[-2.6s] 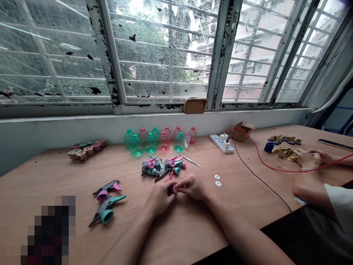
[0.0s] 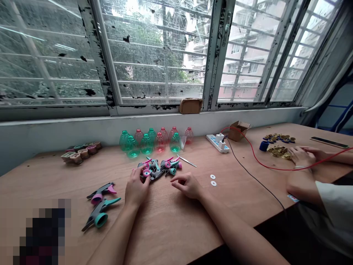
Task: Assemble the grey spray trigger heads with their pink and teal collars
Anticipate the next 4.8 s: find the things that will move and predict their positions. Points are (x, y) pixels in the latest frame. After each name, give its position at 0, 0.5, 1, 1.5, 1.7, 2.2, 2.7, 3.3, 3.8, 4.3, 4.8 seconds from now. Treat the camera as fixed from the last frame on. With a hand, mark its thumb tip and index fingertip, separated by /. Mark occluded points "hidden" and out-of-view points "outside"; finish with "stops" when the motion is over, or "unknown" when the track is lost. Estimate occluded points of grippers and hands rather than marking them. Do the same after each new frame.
grey spray trigger head with pink collar: (145, 174) (146, 176) (146, 179) (145, 180) (143, 182) stops
grey spray trigger head with pink collar: (101, 192) (101, 192) (101, 192) (101, 192) (102, 192) (106, 192) (111, 187) (162, 183) (179, 192) (178, 194) (170, 185)
small white washer: (213, 183) (213, 183) (213, 183) (213, 183) (213, 183) (213, 183) (213, 183) (213, 183) (204, 184) (193, 184) (178, 184)
left hand: (148, 175)/(147, 166) (151, 177)/(149, 168) (150, 179)/(152, 173) (146, 172)/(145, 164) (121, 172)/(124, 167) (103, 199)/(113, 190) (115, 191)/(112, 183) (156, 190)/(160, 179) (177, 204)/(180, 195) (172, 205)/(185, 203) (174, 192)/(177, 185)
right hand: (173, 184)/(171, 184) (173, 184)/(172, 184) (173, 184)/(172, 185) (173, 185)/(172, 185) (173, 183)/(172, 184) (173, 186)/(172, 186) (173, 187)/(172, 187) (180, 175)/(180, 178) (215, 184)/(210, 179) (202, 197)/(197, 191) (180, 186)/(180, 184)

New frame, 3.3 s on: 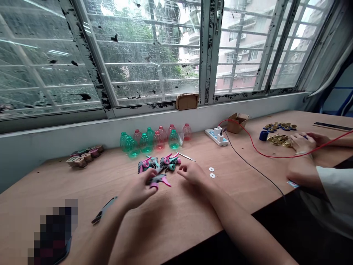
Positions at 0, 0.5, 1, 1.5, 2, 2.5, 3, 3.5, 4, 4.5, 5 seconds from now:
grey spray trigger head with pink collar: (157, 180) (175, 187) (175, 189) (167, 181) (165, 184) (165, 184) (165, 184) (164, 184) (150, 164) hidden hidden
grey spray trigger head with teal collar: (104, 210) (104, 210) (104, 210) (104, 210) (104, 210) (104, 210) (104, 210) (104, 210) (104, 210) (104, 210) (115, 208)
small white washer: (212, 175) (202, 176) (190, 178) (176, 180) (171, 184) hidden hidden hidden hidden hidden hidden
left hand: (154, 187)/(158, 176) (175, 198)/(179, 189) (171, 199)/(183, 197) (173, 187)/(175, 181) (172, 187)/(175, 182) (172, 188)/(177, 181) (171, 187)/(177, 182) (170, 188)/(175, 180) (154, 167)/(159, 160) (138, 169)/(146, 164) (115, 211)/(127, 204)
right hand: (178, 171)/(179, 173) (213, 177)/(208, 173) (200, 190)/(196, 185) (177, 181)/(177, 179) (171, 184)/(172, 183) (172, 185)/(170, 184) (172, 184)/(171, 185) (171, 183)/(171, 185) (171, 175)/(173, 180) (171, 177)/(173, 180) (170, 180)/(172, 182)

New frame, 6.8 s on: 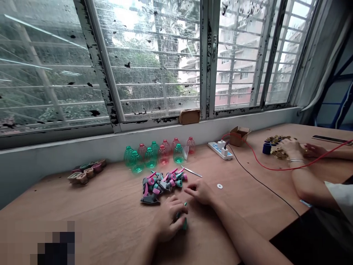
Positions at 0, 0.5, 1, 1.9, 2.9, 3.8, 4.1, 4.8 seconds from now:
grey spray trigger head with teal collar: (181, 216) (183, 215) (184, 206) (183, 203) stops
small white washer: (220, 185) hidden hidden (187, 183) (184, 200) (185, 201) (184, 201) hidden
left hand: (184, 219)/(188, 217) (182, 228)/(191, 217) (183, 216)/(190, 208) (184, 214)/(188, 203) (184, 211)/(188, 197) stops
right hand: (185, 189)/(187, 195) (221, 188)/(216, 186) (215, 192)/(212, 192) (187, 184)/(194, 184) (185, 203)/(185, 200) (186, 201)/(184, 199) (185, 201)/(184, 200) (185, 202)/(186, 202)

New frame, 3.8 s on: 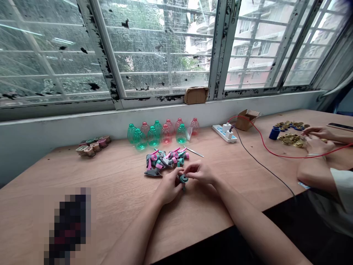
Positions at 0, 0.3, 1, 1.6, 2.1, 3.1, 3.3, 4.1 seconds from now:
grey spray trigger head with teal collar: (181, 177) (181, 178) (181, 178) (180, 179) (180, 179) (181, 179) (166, 169) (140, 168)
left hand: (183, 184)/(188, 173) (183, 184)/(187, 173) (183, 184)/(188, 172) (184, 184)/(187, 173) (184, 184)/(186, 173) (183, 184)/(188, 174) (167, 173)/(173, 165) (156, 168)/(159, 163)
right hand: (185, 176)/(183, 175) (184, 176)/(183, 176) (184, 177)/(184, 178) (184, 179)/(182, 179) (185, 180)/(184, 179) (184, 177)/(184, 178) (187, 168)/(187, 170) (187, 164)/(190, 169)

